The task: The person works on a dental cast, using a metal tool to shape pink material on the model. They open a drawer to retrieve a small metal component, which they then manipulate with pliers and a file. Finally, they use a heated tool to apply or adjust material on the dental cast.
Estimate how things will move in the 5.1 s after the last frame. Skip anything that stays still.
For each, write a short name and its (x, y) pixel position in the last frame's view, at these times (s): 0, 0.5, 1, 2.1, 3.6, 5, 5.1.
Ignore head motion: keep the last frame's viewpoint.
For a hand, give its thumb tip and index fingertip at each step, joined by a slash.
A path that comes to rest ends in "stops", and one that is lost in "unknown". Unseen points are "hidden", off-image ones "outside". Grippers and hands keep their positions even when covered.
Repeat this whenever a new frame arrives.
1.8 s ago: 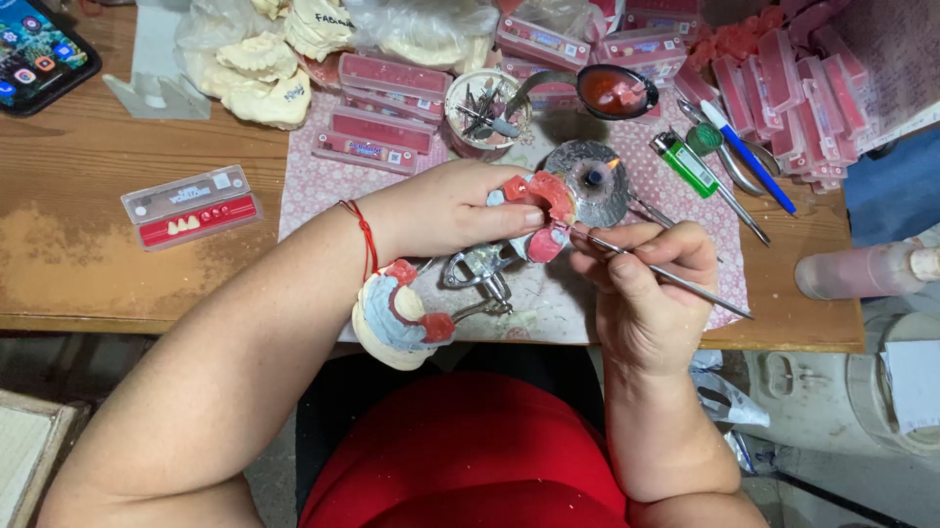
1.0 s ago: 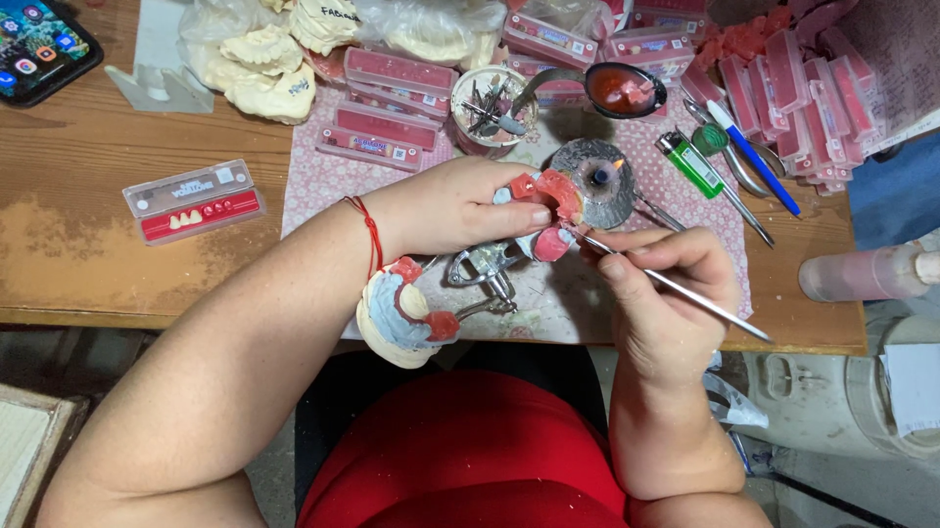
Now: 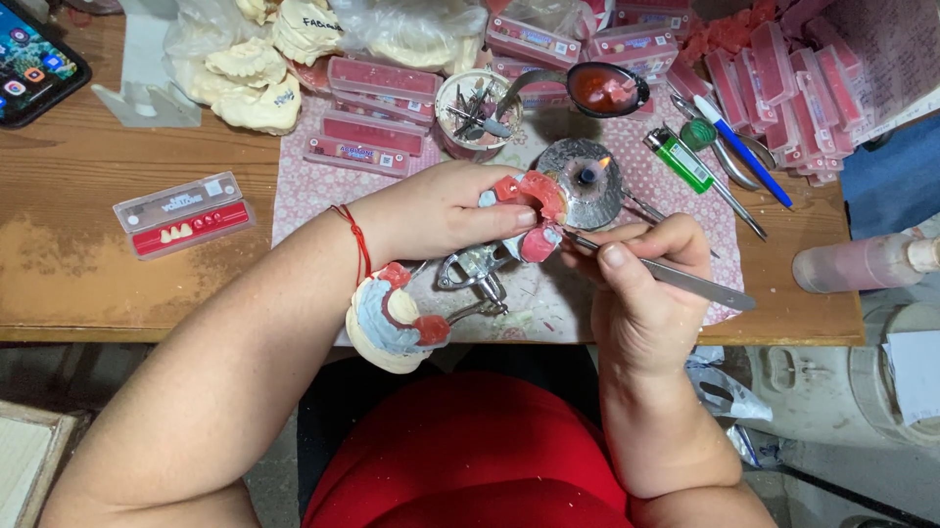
metal scalpel: (661, 271) (641, 279) (624, 274) (674, 299) (717, 190) stops
left hand: (536, 215)/(539, 214) (539, 215)/(541, 213) (536, 206)/(539, 205) (533, 212)/(525, 215) (535, 220)/(528, 221) (503, 213)/(508, 215) (515, 218)/(516, 224)
right hand: (605, 249)/(638, 255) (599, 252)/(623, 260) (600, 258)/(615, 264) (616, 290)/(648, 295) (534, 356)/(562, 349) (765, 414)/(785, 359) (731, 388)/(740, 379)

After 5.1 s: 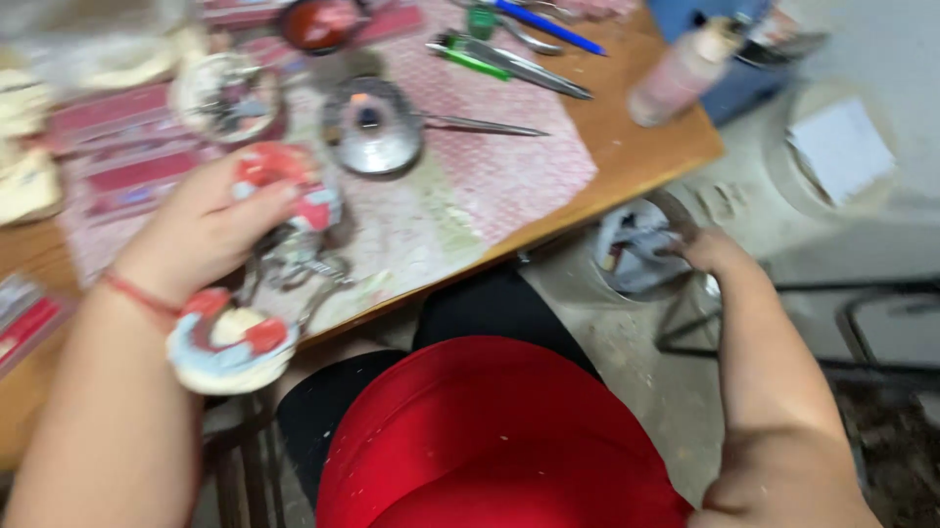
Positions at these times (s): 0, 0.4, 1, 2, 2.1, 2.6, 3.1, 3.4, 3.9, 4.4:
metal articulator with dental casts: (264, 267) (244, 288) (227, 273) (187, 282) (207, 276) (152, 299) (152, 299) (152, 299) (155, 306) (107, 335)
metal scalpel: (529, 70) (529, 70) (529, 70) (529, 70) (529, 70) (515, 60) (560, 132) (485, 216) (442, 256) (409, 274)
left hand: (298, 188)/(313, 194) (302, 228)/(319, 224) (294, 253)/(312, 231) (200, 347)/(104, 216) (218, 352)/(107, 226) (220, 379)/(90, 271) (281, 308)/(198, 263) (271, 318)/(244, 131) (290, 288)/(266, 193) (272, 289)/(260, 180)
right hand: (661, 245)/(669, 233) (644, 269)/(646, 231) (611, 232)/(634, 237) (527, 142)/(530, 133) (549, 107)/(549, 99) (545, 76)/(545, 60) (508, 141)/(527, 136) (448, 225)/(431, 202) (375, 264)/(395, 251) (319, 286)/(348, 274)

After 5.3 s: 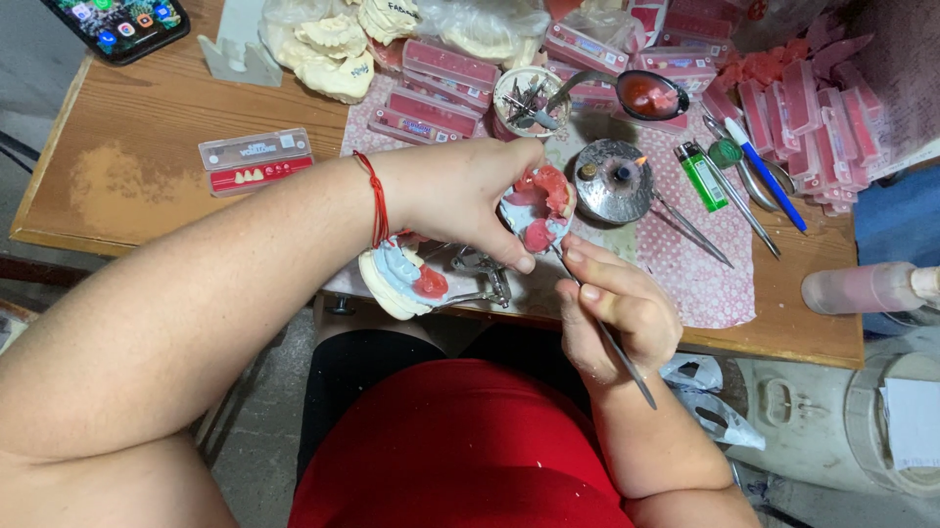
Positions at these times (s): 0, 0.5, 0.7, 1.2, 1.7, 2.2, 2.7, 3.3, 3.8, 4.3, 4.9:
metal articulator with dental casts: (470, 252) (473, 255) (474, 257) (477, 261) (479, 265) (491, 260) (493, 264) (496, 262) (493, 260) (490, 249) (486, 235)
metal scalpel: (605, 327) (598, 332) (599, 335) (599, 338) (614, 350) (640, 308) (619, 285) (610, 287) (685, 322) (877, 461) (772, 181)
left hand: (528, 272)/(541, 180) (532, 273)/(532, 190) (530, 274)/(532, 191) (525, 281)/(541, 193) (525, 286)/(542, 192) (534, 248)/(539, 194) (535, 251)/(550, 192) (536, 256)/(549, 195) (530, 248)/(553, 194) (520, 225)/(549, 187) (517, 211)/(538, 165)
right hand: (552, 282)/(577, 295) (550, 273)/(570, 293) (548, 276)/(563, 295) (560, 295)/(563, 297) (568, 300)/(566, 274) (583, 272)/(603, 275) (558, 240)/(611, 248) (558, 230)/(616, 249) (639, 246)/(699, 274) (844, 414)/(887, 441) (729, 145)/(783, 136)

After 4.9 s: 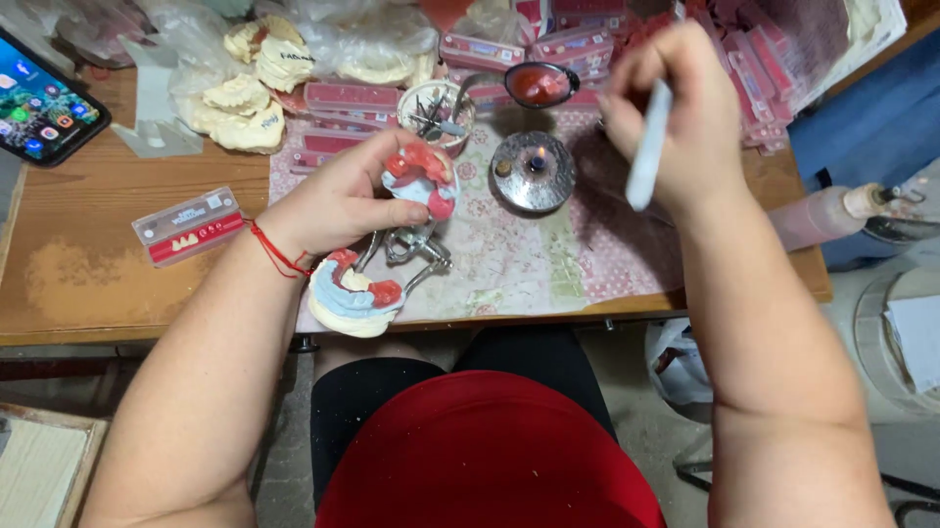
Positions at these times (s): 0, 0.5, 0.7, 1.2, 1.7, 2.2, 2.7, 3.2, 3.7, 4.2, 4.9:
metal scalpel: (652, 132) (692, 103) (669, 148) (625, 234) stops
pink plastic denture teeth case: hidden hidden hidden hidden hidden (613, 50) (395, 106) (256, 169) (332, 173) (368, 211) (106, 198)
pink plastic denture teeth case: hidden hidden hidden hidden hidden hidden hidden hidden (620, 76) (394, 243) (135, 214)
left hand: (427, 213)/(437, 165) (427, 219)/(452, 193) (429, 225)/(462, 195) (418, 203)/(448, 144) (277, 280)/(256, 252) (483, 216)/(463, 116) (426, 131)/(419, 50) (284, 188)/(249, 126) (341, 211)/(311, 133) (331, 281)/(322, 203) (99, 233)/(73, 192)
right hand: (609, 106)/(649, 87) (704, 126)/(725, 75) (651, 223)/(643, 242) (645, 143)/(653, 140) (603, 75)/(625, 50) (694, 43)/(686, 11) (594, 36)/outside (590, 48)/(594, 25) (658, 97)/(671, 40) (411, 264)/(466, 113) (714, 181)/(694, 200)

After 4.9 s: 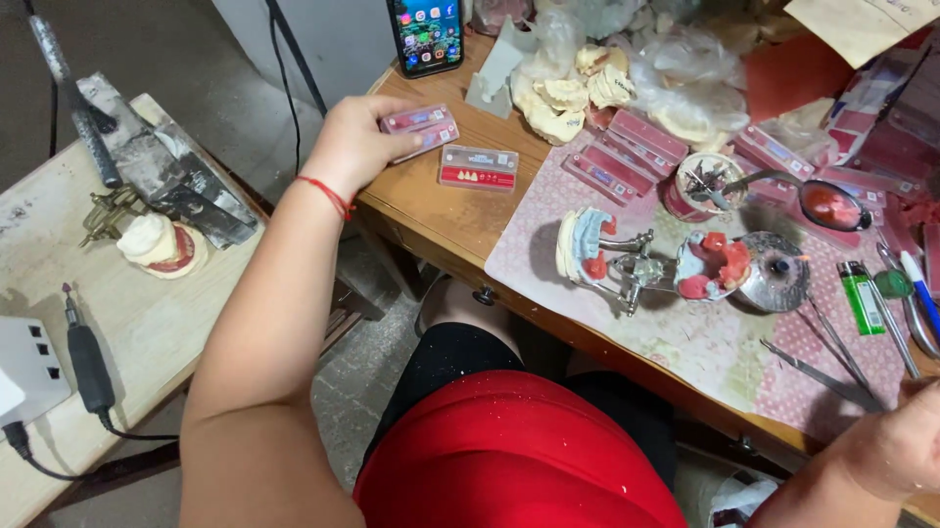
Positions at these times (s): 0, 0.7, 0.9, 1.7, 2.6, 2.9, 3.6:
pink plastic denture teeth case: (416, 119) (398, 136) (425, 132) (419, 139) stops
pink plastic denture teeth case: (427, 139) (406, 159) (437, 156) stops
left hand: (421, 144)/(422, 108) (398, 142)/(404, 116) (464, 171)/(466, 139) (577, 309)/(603, 172) (594, 309)/(617, 179) (595, 310)/(615, 183) (611, 315)/(623, 194)
right hand: outside/(908, 392) (915, 347)/outside (931, 341)/outside (916, 373)/(917, 365) (910, 368)/(913, 361) (892, 367)/(897, 370) (888, 363)/(901, 366)

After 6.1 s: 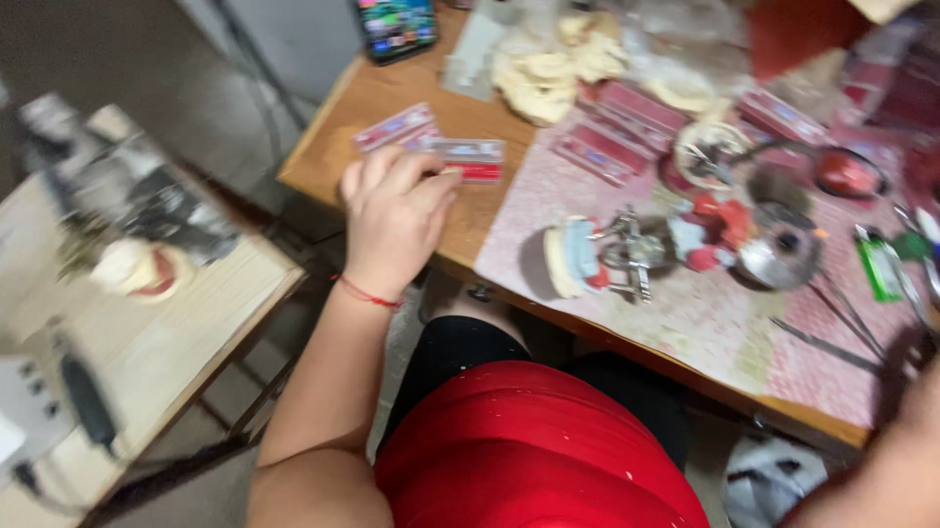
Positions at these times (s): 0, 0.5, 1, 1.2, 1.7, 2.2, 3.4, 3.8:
wooden drawer with hand tools: hidden hidden hidden hidden (749, 436) (730, 490) stops
wooden drawer with wires: hidden hidden hidden hidden (494, 301) (477, 309) (457, 367) (457, 367)
red and black handled pliers: hidden hidden hidden hidden hidden (792, 476) (779, 448) (762, 426)
left hand: (450, 190)/(457, 177) (477, 200)/(496, 176) (585, 288)/(576, 193) (562, 307)/(545, 244) (491, 324)/(490, 294) (475, 357)/(473, 342) (450, 377)/(450, 364) (424, 384)/(411, 378)

